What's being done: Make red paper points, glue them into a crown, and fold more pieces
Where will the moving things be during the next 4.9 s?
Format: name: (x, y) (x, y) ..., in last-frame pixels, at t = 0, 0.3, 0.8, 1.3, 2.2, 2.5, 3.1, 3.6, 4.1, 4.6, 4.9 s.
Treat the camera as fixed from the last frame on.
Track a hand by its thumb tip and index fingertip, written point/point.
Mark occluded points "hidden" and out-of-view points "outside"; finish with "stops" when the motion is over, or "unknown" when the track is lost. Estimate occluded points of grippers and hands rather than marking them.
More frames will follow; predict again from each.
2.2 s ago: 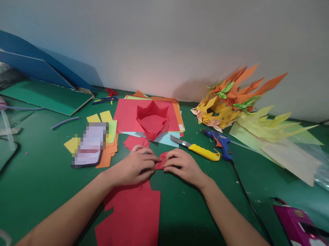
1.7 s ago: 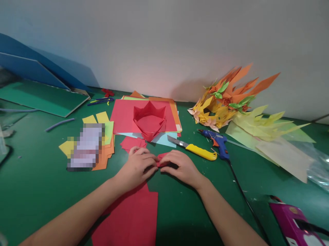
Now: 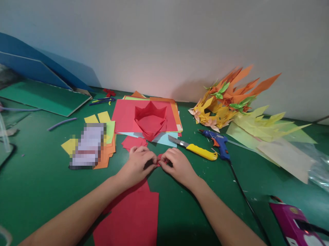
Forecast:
left hand: (155, 164)/(153, 165) (154, 163)/(153, 166) (153, 163)/(156, 165) (153, 162)/(153, 164) (153, 164)/(152, 166) (155, 160)/(156, 164) (158, 160)/(153, 153) (157, 158)/(149, 161) (156, 154)/(148, 159) (160, 159)/(153, 160) (158, 158)/(151, 160)
right hand: (159, 161)/(163, 166) (159, 161)/(162, 165) (159, 160)/(163, 164) (158, 159)/(158, 161) (158, 162)/(159, 163) (157, 163)/(160, 165) (160, 160)/(165, 166) (157, 163)/(163, 170) (156, 163)/(163, 171) (157, 163)/(161, 167) (161, 159)/(162, 163)

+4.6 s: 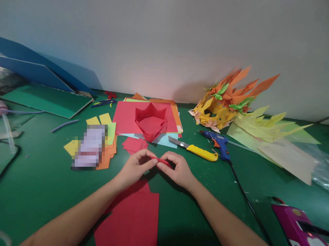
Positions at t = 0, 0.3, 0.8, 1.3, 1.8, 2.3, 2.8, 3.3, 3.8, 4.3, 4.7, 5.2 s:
small folded red paper point: (161, 163) (158, 164) (157, 164) (155, 164) (155, 164) (157, 163) stops
right hand: (157, 164)/(161, 168) (161, 159)/(162, 163) (159, 159)/(156, 161) (159, 161)/(154, 163) (159, 161)/(153, 163) (161, 158)/(156, 161) (159, 161)/(159, 165) (161, 160)/(161, 164) (161, 161)/(161, 166) (160, 162)/(162, 166) (161, 162)/(162, 166) (161, 160)/(163, 164)

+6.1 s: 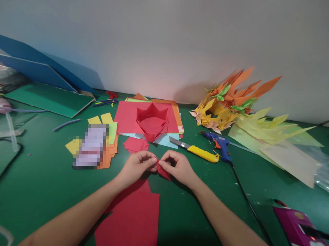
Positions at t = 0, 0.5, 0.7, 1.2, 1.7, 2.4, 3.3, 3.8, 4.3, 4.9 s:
small folded red paper point: (162, 169) (163, 172) (162, 171) (160, 169) (161, 170) (161, 167) (159, 164) (161, 165) (161, 155) (164, 153)
left hand: (161, 160)/(156, 161) (160, 162)/(156, 163) (160, 161)/(155, 164) (161, 160)/(155, 164) (162, 161)/(156, 165) (158, 161)/(155, 165) (157, 161)/(152, 167) (157, 163)/(153, 170) (159, 157)/(153, 164) (161, 162)/(160, 167)
right hand: (160, 162)/(162, 165) (161, 164)/(163, 168) (161, 165)/(164, 168) (160, 164)/(163, 168) (159, 164)/(161, 168) (160, 160)/(160, 166) (160, 160)/(160, 164) (163, 156)/(164, 164) (161, 160)/(157, 160) (163, 158)/(162, 161)

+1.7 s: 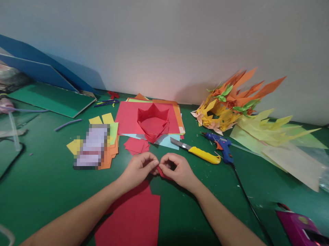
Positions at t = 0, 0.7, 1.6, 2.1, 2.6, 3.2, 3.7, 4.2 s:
small folded red paper point: (161, 171) (162, 168) (160, 166) (162, 166) (161, 156) (165, 154) stops
right hand: (160, 165)/(162, 169) (161, 161)/(161, 167) (160, 161)/(161, 166) (164, 157)/(165, 165) (162, 162)/(158, 161) (164, 159)/(163, 162) (163, 159)/(168, 156) (159, 161)/(159, 158)

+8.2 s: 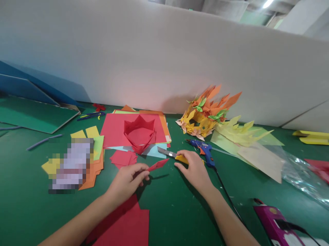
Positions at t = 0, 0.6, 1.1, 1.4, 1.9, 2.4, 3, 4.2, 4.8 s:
small folded red paper point: (158, 165) (167, 164) (164, 166) (161, 164) (166, 159) (164, 158) (163, 158) (159, 156) (159, 156)
yellow utility knife: (180, 157) (189, 160) stops
red paper crown: (140, 134) (140, 134) (140, 134) (140, 134) (140, 133) (141, 126) stops
pile of red paper rectangles: (122, 226) (122, 226) (122, 226) (122, 226) (122, 226) (122, 226) (122, 226) (116, 227) (113, 236)
left hand: (147, 172)/(150, 175) (156, 165)/(158, 169) (149, 163)/(152, 160) (149, 163)/(153, 157) (147, 161)/(152, 155) (147, 148)/(155, 143) (145, 147)/(148, 148) (135, 181)/(134, 174) (115, 200)/(139, 188)
right hand: (176, 161)/(175, 157) (169, 172)/(162, 160) (167, 170)/(159, 170) (165, 170)/(158, 169) (172, 162)/(165, 160) (170, 163)/(163, 161) (169, 163)/(162, 161) (138, 240)/(127, 202) (143, 217)/(141, 184)

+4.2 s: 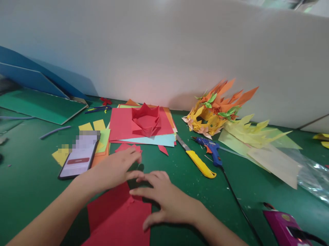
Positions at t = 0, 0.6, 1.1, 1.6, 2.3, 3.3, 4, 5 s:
pile of red paper rectangles: (119, 215) (116, 224) (118, 219) (131, 215) (132, 209) stops
red paper rectangle: hidden (145, 196) (144, 198) (151, 198) (161, 171) (155, 162) (162, 166) (167, 165)
left hand: (138, 174)/(138, 167) (119, 190)/(142, 181) outside/(129, 194) (143, 240)/(150, 184) (160, 174)/(157, 157) (151, 161)/(151, 154) (159, 171)/(158, 172) (153, 170)/(156, 175)
right hand: (140, 230)/(130, 194) (145, 209)/(144, 177) (148, 211)/(142, 181) (154, 197)/(147, 179) (170, 164)/(174, 160) (173, 163)/(166, 163) (164, 170)/(167, 170) (168, 161)/(167, 163)

